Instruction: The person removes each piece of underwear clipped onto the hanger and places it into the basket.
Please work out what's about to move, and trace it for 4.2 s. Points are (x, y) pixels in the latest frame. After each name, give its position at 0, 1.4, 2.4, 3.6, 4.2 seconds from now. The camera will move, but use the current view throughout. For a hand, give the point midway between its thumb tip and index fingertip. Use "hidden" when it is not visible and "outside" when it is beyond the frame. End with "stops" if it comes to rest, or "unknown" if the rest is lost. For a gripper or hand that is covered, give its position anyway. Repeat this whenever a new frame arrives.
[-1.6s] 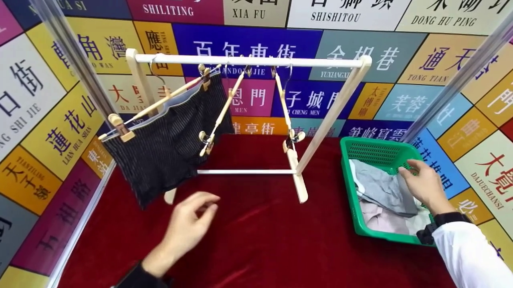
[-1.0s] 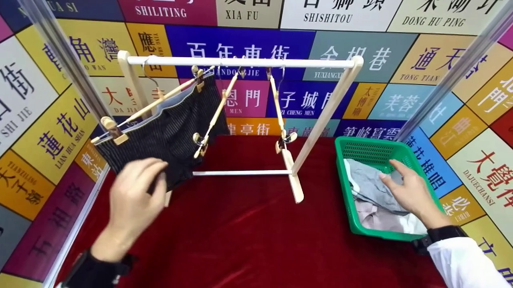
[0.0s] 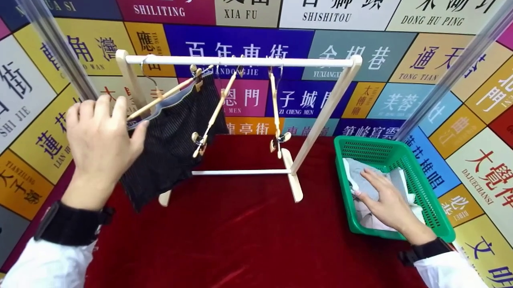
black striped boxer shorts: (167, 140) (170, 144) (177, 187) (210, 215) (232, 226)
wooden clip hanger: (159, 99) (156, 104) (161, 156) (206, 192) (237, 205)
left hand: (141, 106) (133, 123) (132, 169) (177, 194) (208, 202)
right hand: (361, 179) (355, 188) (348, 191) (336, 192) (324, 196)

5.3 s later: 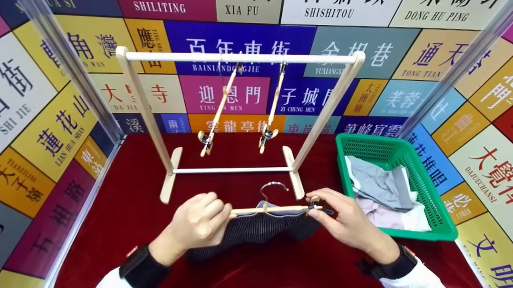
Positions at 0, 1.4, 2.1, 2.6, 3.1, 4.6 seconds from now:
black striped boxer shorts: (256, 230) (264, 233) (259, 245) (259, 246) (258, 246) (253, 249)
wooden clip hanger: (265, 210) (275, 213) (278, 211) (279, 211) (281, 215) (286, 215)
left hand: (234, 203) (245, 207) (249, 205) (251, 205) (251, 208) (245, 210)
right hand: (313, 201) (324, 204) (326, 198) (320, 204) (316, 212) (322, 214)

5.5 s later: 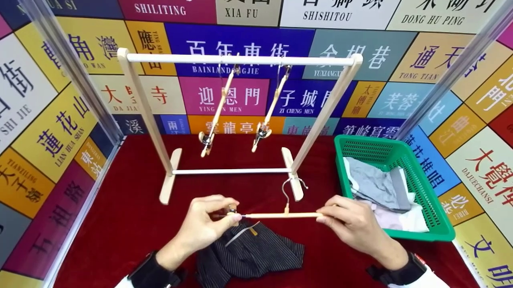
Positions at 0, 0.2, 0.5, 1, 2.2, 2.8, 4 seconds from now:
wooden clip hanger: (287, 215) (287, 214) (285, 215) (284, 218) (241, 208) (192, 186) (153, 139)
left hand: (245, 208) (247, 206) (253, 208) (257, 220) (210, 216) (161, 204) (133, 159)
right hand: (322, 214) (322, 213) (321, 213) (319, 215) (316, 203) (314, 211) (313, 215)

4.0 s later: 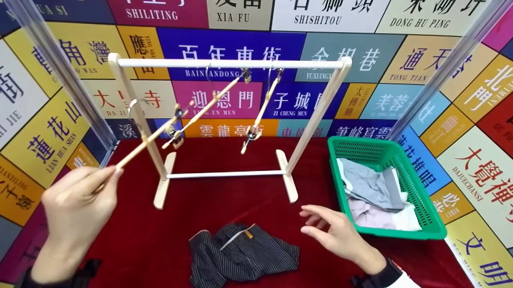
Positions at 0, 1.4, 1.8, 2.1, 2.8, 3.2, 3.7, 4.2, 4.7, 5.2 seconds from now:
wooden clip hanger: (145, 143) (155, 101) stops
left hand: (125, 164) (143, 118) (147, 120) (143, 116) (145, 148) (164, 171) (185, 196) (198, 207) (211, 222) (211, 239)
right hand: (307, 216) (282, 227) (273, 227) (270, 228) (269, 230) (268, 230) (263, 228) (265, 223) (279, 213) (290, 208)

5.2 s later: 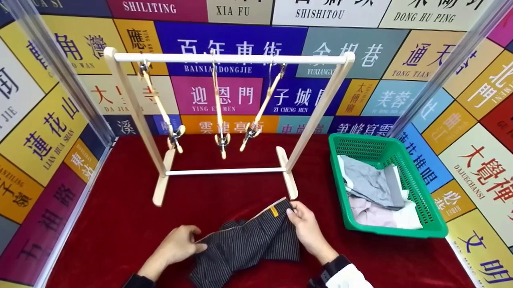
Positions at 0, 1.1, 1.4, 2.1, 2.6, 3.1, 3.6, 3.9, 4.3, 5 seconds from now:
black striped boxer shorts: (244, 244) (245, 246) (245, 246) (252, 229) (257, 236) (257, 232) (258, 219) (259, 212) (261, 205) (274, 207)
left hand: (210, 236) (207, 244) (210, 228) (210, 209) (211, 208) (215, 196) (218, 180) (220, 173) (225, 167) (258, 174)
right hand: (290, 206) (286, 210) (288, 211) (303, 200) (310, 198) (310, 191) (310, 179) (310, 173) (310, 169) (299, 171)

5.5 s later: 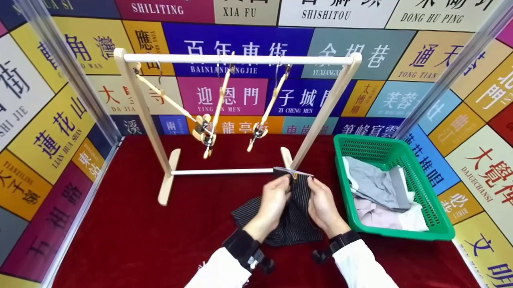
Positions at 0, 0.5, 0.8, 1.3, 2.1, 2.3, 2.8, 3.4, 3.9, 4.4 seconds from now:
black striped boxer shorts: (292, 213) (295, 216) (291, 209) (295, 210) (296, 208) (295, 209) (297, 218) (315, 204) (361, 194) hidden
left hand: (295, 172) (296, 170) (285, 168) (286, 173) (293, 182) (296, 184) (308, 192) (300, 207) (282, 201) unknown
right hand: (308, 172) (309, 176) (314, 176) (320, 176) (327, 177) (324, 179) (313, 193) (337, 175) (385, 162) unknown

